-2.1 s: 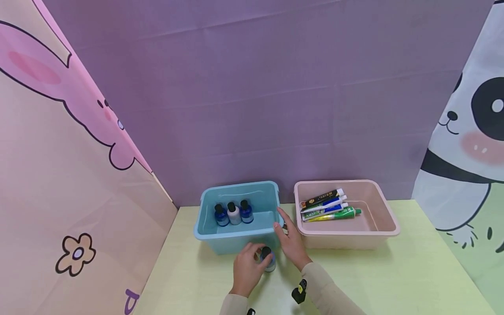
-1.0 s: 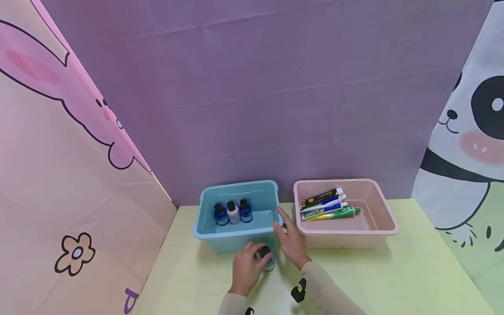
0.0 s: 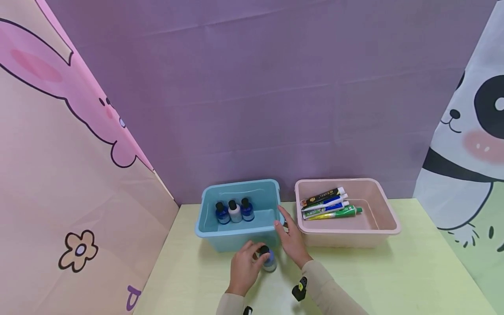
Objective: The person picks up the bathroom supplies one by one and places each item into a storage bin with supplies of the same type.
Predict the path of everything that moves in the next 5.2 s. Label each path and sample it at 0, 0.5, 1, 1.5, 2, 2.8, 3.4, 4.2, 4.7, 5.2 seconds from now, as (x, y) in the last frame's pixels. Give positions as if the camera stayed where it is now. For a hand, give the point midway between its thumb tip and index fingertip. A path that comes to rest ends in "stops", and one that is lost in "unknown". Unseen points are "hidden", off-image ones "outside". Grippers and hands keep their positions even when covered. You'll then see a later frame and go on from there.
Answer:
light blue bottle with black cap: (268, 259) (265, 255) (264, 254) (264, 252) (263, 250) (260, 247) (257, 243) (252, 237) (251, 230) (250, 225)
left hand: (260, 246) (256, 243) (255, 241) (255, 239) (253, 237) (252, 234) (249, 231) (245, 223) (244, 217) (245, 212)

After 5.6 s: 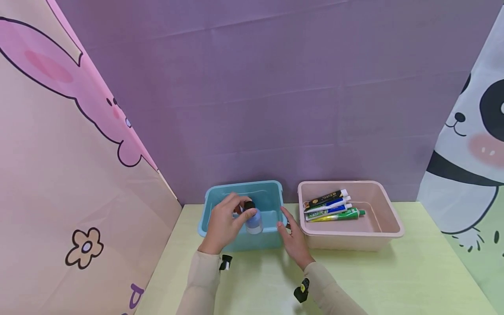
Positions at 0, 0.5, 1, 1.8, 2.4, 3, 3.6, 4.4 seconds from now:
light blue bottle with black cap: (253, 219) (253, 213) (252, 207) (255, 200) (256, 198) (257, 196) (259, 197) (260, 199)
left hand: (248, 207) (248, 200) (248, 194) (251, 189) (253, 187) stops

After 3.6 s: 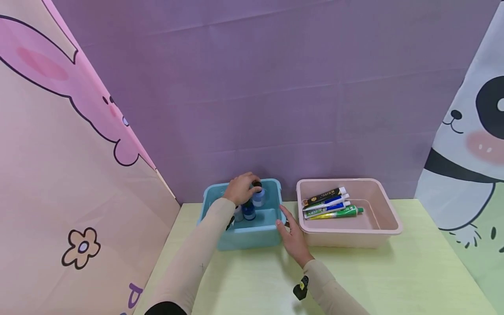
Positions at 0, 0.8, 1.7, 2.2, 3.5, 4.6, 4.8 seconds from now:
light blue bottle with black cap: (257, 195) (258, 198) (260, 205) stops
left hand: (255, 186) (254, 188) (254, 195) (254, 198) (258, 194) (259, 211) (257, 218)

